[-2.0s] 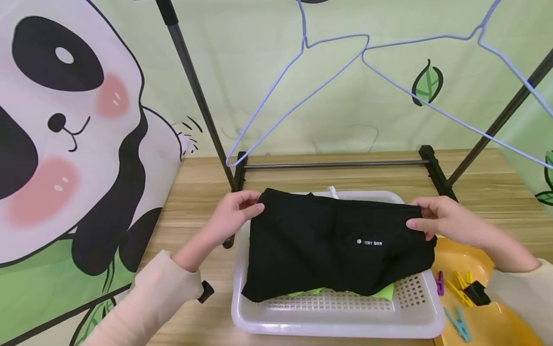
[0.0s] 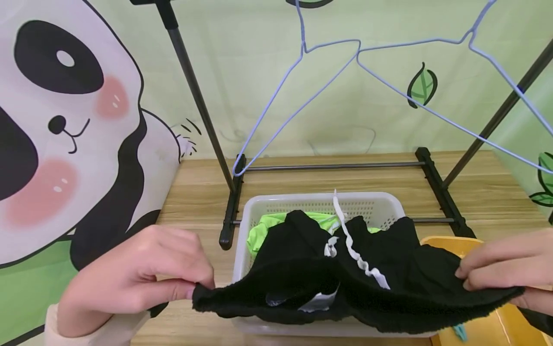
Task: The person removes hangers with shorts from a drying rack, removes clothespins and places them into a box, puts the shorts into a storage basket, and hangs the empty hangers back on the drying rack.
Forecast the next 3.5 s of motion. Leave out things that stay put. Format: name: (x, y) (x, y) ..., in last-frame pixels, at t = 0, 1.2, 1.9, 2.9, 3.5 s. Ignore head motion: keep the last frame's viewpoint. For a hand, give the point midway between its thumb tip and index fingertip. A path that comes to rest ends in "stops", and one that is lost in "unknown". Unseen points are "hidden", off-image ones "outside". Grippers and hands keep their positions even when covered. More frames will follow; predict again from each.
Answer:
black shorts: (354, 279) (338, 262) (338, 260) (328, 260) hidden
left hand: (204, 276) (248, 220) (248, 202) (260, 234) unknown
right hand: (461, 281) (367, 223) (386, 202) (367, 262) unknown

